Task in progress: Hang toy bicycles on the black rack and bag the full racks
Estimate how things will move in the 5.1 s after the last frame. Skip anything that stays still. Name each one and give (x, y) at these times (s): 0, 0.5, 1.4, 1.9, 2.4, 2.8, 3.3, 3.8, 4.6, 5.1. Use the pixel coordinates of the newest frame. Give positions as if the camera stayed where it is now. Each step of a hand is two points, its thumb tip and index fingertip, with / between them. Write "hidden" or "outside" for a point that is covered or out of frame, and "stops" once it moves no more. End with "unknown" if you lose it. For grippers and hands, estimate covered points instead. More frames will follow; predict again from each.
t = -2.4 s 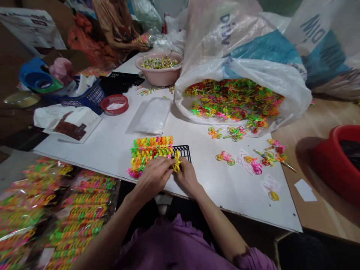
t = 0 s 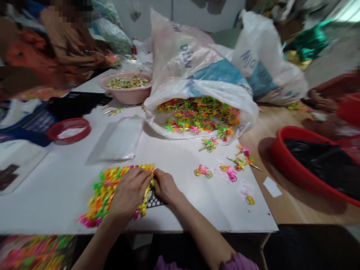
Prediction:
green toy bicycle: (209, 144) (209, 144) (169, 161) (168, 177) (160, 187) (151, 199) (146, 193) (150, 199) stops
pink and orange toy bicycle: hidden hidden (206, 147) (206, 147) (206, 147) (206, 147) (206, 147) (199, 143) (169, 165) (158, 177)
left hand: (153, 176)/(155, 175) (150, 184)/(158, 180) (151, 176)/(151, 176) (138, 181)/(141, 174) (145, 203)/(152, 197) (154, 207)/(154, 196) (144, 210)/(153, 205) unknown
right hand: (154, 180)/(151, 178) (159, 183)/(155, 179) (179, 165)/(179, 164) (179, 178)/(179, 176) unknown

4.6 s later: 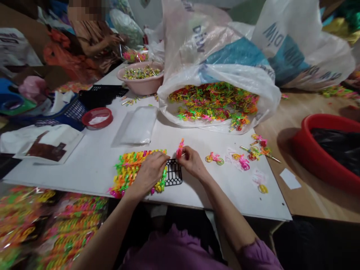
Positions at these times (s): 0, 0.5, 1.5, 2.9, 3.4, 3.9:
pink and orange toy bicycle: (180, 150) (171, 160) (161, 152) stops
pink toy bicycle with red wheels: hidden hidden (193, 140) (166, 170) (163, 173) (163, 173)
left hand: (166, 161)/(170, 159) (172, 164)/(173, 158) (168, 161)/(170, 160) (163, 176)/(165, 171) unknown
right hand: (178, 159)/(178, 157) (171, 166)/(168, 162) (198, 141)/(196, 140) (164, 177)/(160, 173) (186, 138)/(183, 137) (194, 135)/(194, 130)

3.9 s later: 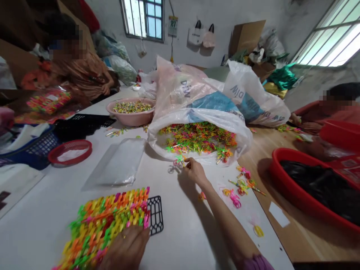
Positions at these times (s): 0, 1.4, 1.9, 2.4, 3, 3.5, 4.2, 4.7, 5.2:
green toy bicycle with red wheel: (178, 164) (170, 202) (174, 203) (174, 203) (161, 203) (162, 222) (168, 202) (160, 189) (158, 187)
right hand: (185, 168)/(184, 162) (174, 206)/(173, 201) unknown

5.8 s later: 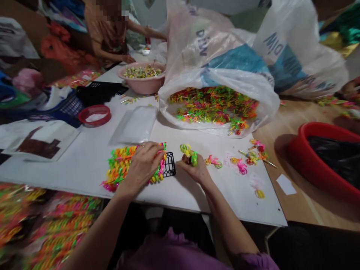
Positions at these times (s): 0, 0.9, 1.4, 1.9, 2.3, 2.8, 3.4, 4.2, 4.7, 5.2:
black rack of toy bicycles: (142, 164) (142, 164) (142, 164) (141, 168) (135, 175) (136, 171) stops
yellow and green toy bicycle: (188, 154) (167, 162) (166, 162) (165, 169) (165, 169) hidden hidden hidden hidden hidden
pink and yellow toy bicycle: hidden hidden hidden hidden (183, 140) (178, 150) (172, 157) stops
left hand: (164, 156)/(164, 154) (169, 174)/(172, 170) (166, 176)/(170, 172) (161, 156)/(158, 157) (162, 162)/(162, 158) (167, 160)/(169, 160) (173, 162)/(175, 158) (170, 159)/(173, 157) stops
right hand: (178, 164)/(182, 163) (168, 177)/(165, 174) (171, 174)/(168, 174) (194, 122)/(195, 122) (192, 139)/(192, 139) (179, 156)/(180, 156) (172, 164)/(168, 163) (171, 164)/(169, 162) (171, 163)/(169, 162) (172, 166)/(171, 163)

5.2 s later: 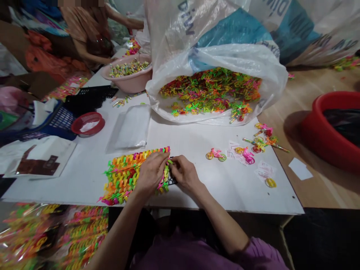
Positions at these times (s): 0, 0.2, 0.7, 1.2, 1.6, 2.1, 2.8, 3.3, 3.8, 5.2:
black rack of toy bicycles: (141, 174) (141, 174) (141, 174) (141, 174) (141, 174) (141, 174) (141, 174) (141, 174) (137, 183) (144, 182)
pink and yellow toy bicycle: (169, 157) (167, 158) (159, 150) (159, 150) (159, 150) (159, 150) (159, 150) (159, 150) hidden hidden
green toy bicycle with yellow wheels: hidden hidden hidden (195, 116) (196, 116) (208, 117) (167, 176) (162, 171) (165, 187) hidden
left hand: (166, 159)/(170, 155) (165, 160)/(170, 155) (165, 164)/(170, 159) (158, 161)/(164, 158) (160, 158)/(162, 158) (161, 157)/(162, 157) (162, 186)/(167, 178) (164, 183)/(168, 178) (156, 171)/(155, 169) (119, 187)/(118, 178)
right hand: (171, 166)/(169, 162) (171, 167)/(168, 164) (203, 117)/(201, 115) (201, 121)/(201, 120) (200, 124)/(202, 123) (216, 122)/(214, 120) (169, 179)/(169, 179) (166, 180)/(165, 181) (167, 169)/(166, 162) (179, 114)/(180, 112)

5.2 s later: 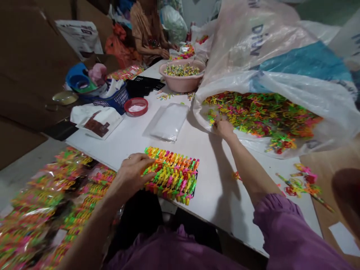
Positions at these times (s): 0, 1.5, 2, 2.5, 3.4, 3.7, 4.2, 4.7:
black rack of toy bicycles: (168, 174) (169, 175) (155, 172) stops
green and yellow toy bicycle: (213, 118) (206, 172) (202, 167) (191, 159) stops
lime yellow toy bicycle: hidden hidden hidden (235, 125) (218, 154) (198, 173) (190, 187) (189, 187)
left hand: (155, 170)/(155, 162) (204, 182)/(206, 174) (201, 179)/(204, 176) (190, 170)/(196, 168) (189, 166)/(190, 165) (188, 166)/(191, 163) (189, 195)/(192, 187) (188, 196)/(190, 193)
right hand: (215, 124)/(216, 123) (201, 179)/(199, 177) (204, 176)/(201, 172) (232, 136)/(228, 136) (216, 161)/(215, 162) (198, 180)/(198, 177) (189, 192)/(186, 190) (191, 192)/(190, 190)

